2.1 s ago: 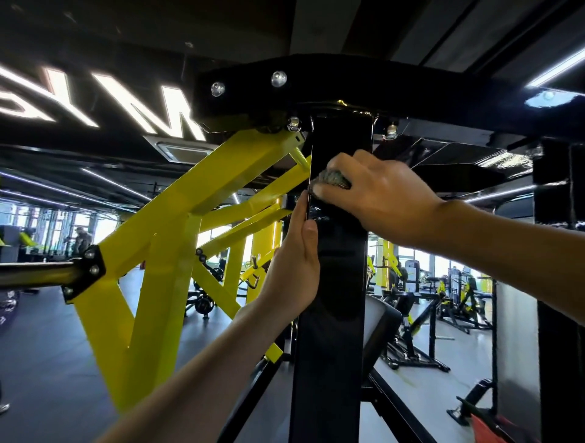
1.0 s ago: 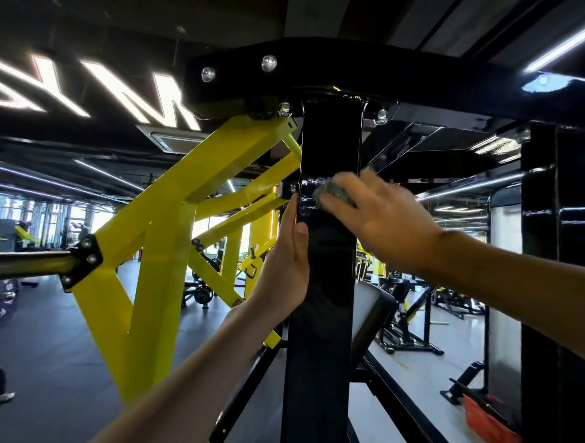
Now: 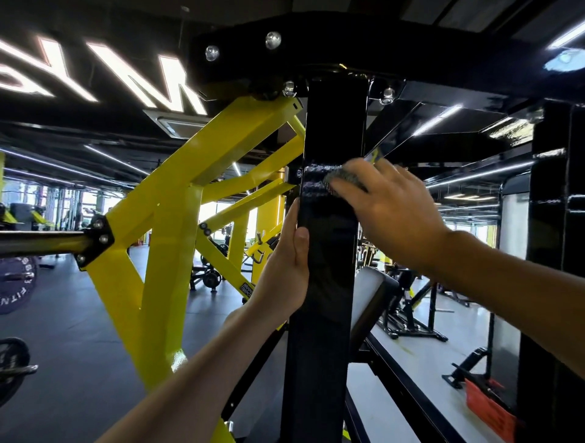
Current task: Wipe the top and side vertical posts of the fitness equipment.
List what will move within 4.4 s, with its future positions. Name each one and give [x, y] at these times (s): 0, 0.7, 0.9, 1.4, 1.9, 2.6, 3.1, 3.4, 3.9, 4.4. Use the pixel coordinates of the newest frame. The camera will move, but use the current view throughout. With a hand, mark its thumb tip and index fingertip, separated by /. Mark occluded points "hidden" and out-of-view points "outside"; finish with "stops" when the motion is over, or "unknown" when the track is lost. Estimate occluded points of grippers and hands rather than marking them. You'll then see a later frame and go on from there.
gray cleaning cloth: [340, 179] [313, 233] [311, 222] [339, 233] [339, 257] [314, 293] [324, 323] [322, 326] [322, 303] [340, 342]
left hand: [306, 225]/[300, 195] [303, 246]/[305, 219] [303, 256]/[302, 228] [302, 272]/[300, 241] [297, 300]/[294, 269] [298, 308]/[293, 276] [297, 328]/[293, 294] [301, 336]/[294, 300] [311, 370]/[296, 308] [308, 384]/[291, 320]
right hand: [359, 201]/[337, 176] [331, 246]/[310, 231] [324, 238]/[305, 221] [355, 249]/[333, 230] [362, 272]/[336, 252] [331, 311]/[309, 293] [343, 332]/[323, 317] [340, 334]/[320, 319] [332, 317]/[318, 297] [349, 361]/[336, 342]

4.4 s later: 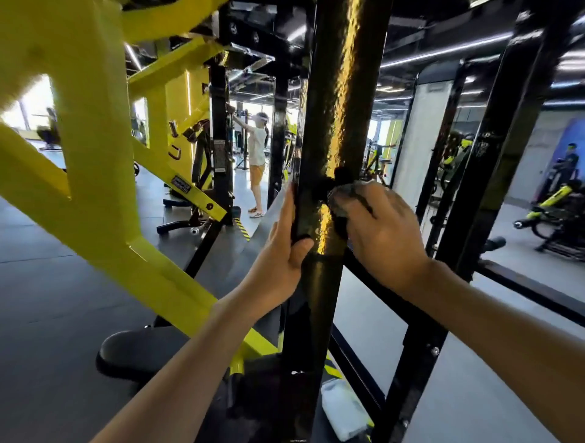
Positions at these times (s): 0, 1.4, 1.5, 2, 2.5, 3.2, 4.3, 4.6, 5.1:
gray cleaning cloth: [343, 196] [315, 250] [317, 249] [294, 267] [314, 264] [318, 252] [327, 304] [312, 309] [312, 298]
left hand: [312, 237]/[293, 181] [308, 267]/[293, 217] [304, 271]/[291, 219] [301, 283]/[289, 231] [302, 284]/[290, 232] [298, 296]/[284, 240] [287, 331]/[282, 269] [288, 331]/[281, 274] [288, 338]/[281, 278]
right hand: [351, 211]/[338, 197] [333, 255]/[314, 248] [335, 252]/[317, 246] [317, 268]/[298, 260] [329, 266]/[316, 260] [328, 262]/[318, 257] [331, 314]/[324, 307] [319, 324]/[310, 316] [315, 313]/[309, 306]

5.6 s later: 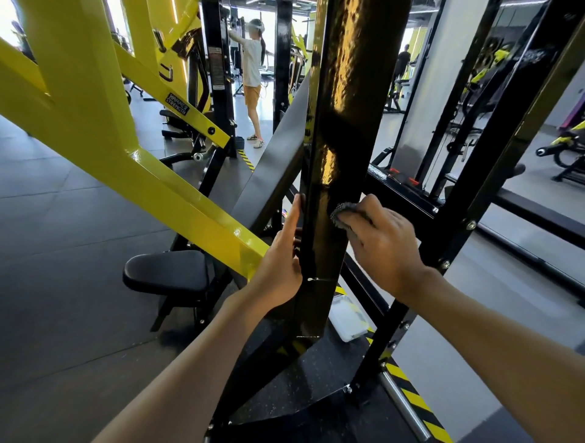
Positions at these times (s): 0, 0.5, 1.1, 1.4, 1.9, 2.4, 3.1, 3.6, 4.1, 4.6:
gray cleaning cloth: [345, 215] [311, 235] [308, 250] [315, 259] [324, 279] [311, 281] [312, 274] [305, 289] [328, 333] [330, 315]
left hand: [304, 260]/[299, 195] [298, 289]/[294, 223] [310, 297]/[291, 247] [315, 290]/[301, 250] [316, 305]/[296, 260] [316, 305]/[297, 261] [317, 304]/[297, 259] [313, 307]/[293, 267] [334, 345]/[330, 326] [326, 333]/[323, 303]
right hand: [348, 222]/[341, 218] [321, 247]/[315, 241] [313, 260]/[309, 247] [327, 269]/[314, 257] [329, 288]/[322, 273] [317, 291]/[309, 275] [312, 286]/[309, 267] [311, 297]/[298, 291] [328, 335]/[315, 324] [327, 314]/[321, 313]

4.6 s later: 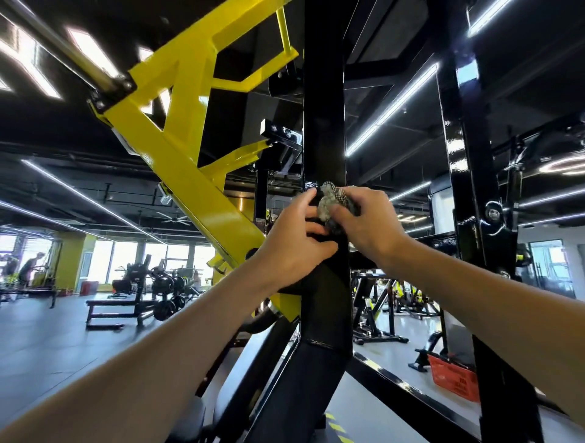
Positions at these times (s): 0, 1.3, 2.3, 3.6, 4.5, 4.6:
gray cleaning cloth: [334, 206] [315, 219] [313, 207] [313, 303] [327, 340] [320, 340]
left hand: [335, 244]/[323, 193] [326, 267]/[303, 208] [320, 287]/[295, 209] [329, 343]/[290, 253] [327, 368]/[298, 332] [325, 384]/[296, 336]
right hand: [329, 201]/[324, 205] [323, 236]/[317, 223] [324, 215]/[311, 200] [320, 316]/[308, 306] [347, 345]/[330, 340] [337, 350]/[323, 346]

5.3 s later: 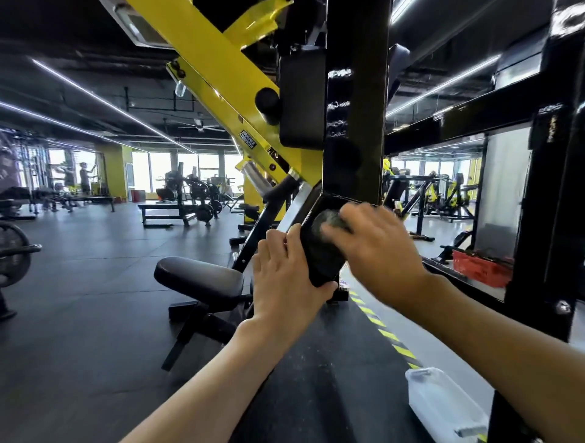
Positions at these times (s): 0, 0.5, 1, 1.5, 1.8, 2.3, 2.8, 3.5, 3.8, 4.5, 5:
gray cleaning cloth: [329, 227] [321, 250] [288, 271] [318, 268] [285, 308] [287, 291] [251, 360] [228, 375] [222, 380] [201, 441] outside
left hand: [338, 279]/[296, 222] [284, 284]/[295, 231] [262, 281]/[288, 244] [277, 283]/[296, 246] [247, 313]/[271, 275] [225, 354]/[249, 309] [209, 364]/[237, 334] [197, 373]/[228, 343] [188, 384]/[218, 357] [174, 396]/[213, 369] [173, 402]/[212, 372]
right hand: [347, 235]/[333, 225] [340, 254]/[325, 245] [300, 276]/[289, 263] [340, 277]/[322, 266] [303, 305]/[292, 302] [294, 299]/[287, 284] [255, 355]/[251, 348] [230, 371]/[238, 372] [222, 380]/[230, 379] [205, 435]/[210, 435] outside

